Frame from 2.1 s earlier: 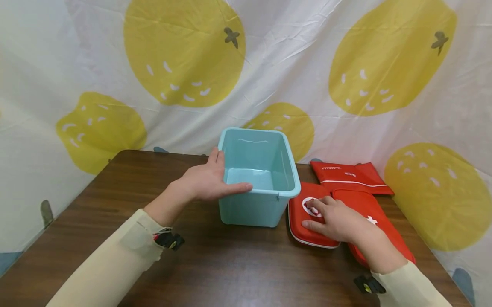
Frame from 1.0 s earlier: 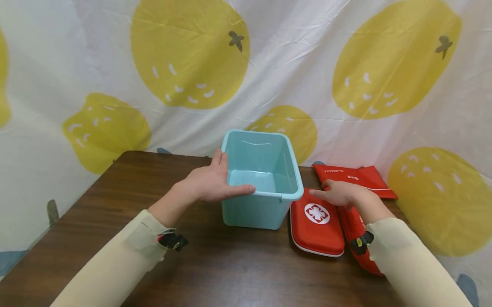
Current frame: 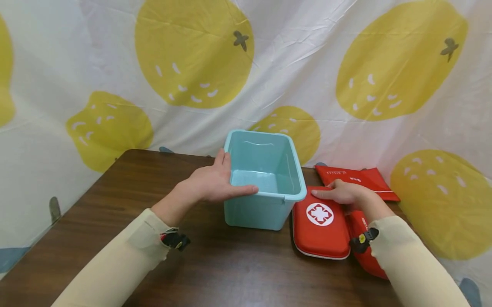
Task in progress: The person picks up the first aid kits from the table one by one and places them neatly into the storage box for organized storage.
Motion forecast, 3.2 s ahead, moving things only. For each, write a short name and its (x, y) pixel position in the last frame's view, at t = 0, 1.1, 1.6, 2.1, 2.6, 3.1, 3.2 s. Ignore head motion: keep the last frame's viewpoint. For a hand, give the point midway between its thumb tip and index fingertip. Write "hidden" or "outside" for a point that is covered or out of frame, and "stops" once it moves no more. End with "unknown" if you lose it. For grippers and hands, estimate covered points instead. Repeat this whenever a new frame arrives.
small red hard first aid case with round white emblem: (321, 220) (330, 201) (337, 187) (344, 171) (343, 158) (340, 145) (339, 142)
right hand: (319, 191) (332, 167) (343, 155) (354, 139) (355, 126) (354, 111) (354, 109)

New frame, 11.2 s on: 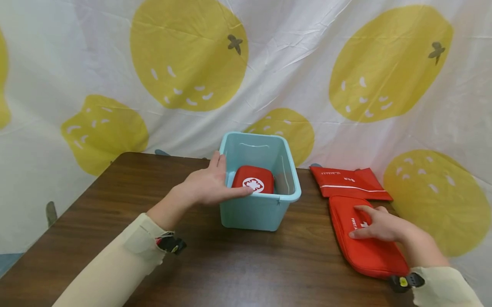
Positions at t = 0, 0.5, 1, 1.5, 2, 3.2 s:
red zippered first aid bag with white cross: (364, 231) (351, 232) (332, 231) (328, 229) (328, 229) (327, 224)
right hand: (350, 216) (337, 216) (320, 214) (316, 213) (333, 201) (326, 185)

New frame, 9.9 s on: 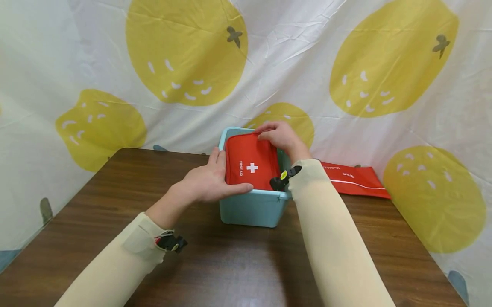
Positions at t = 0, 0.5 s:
right hand: (260, 135) (262, 125)

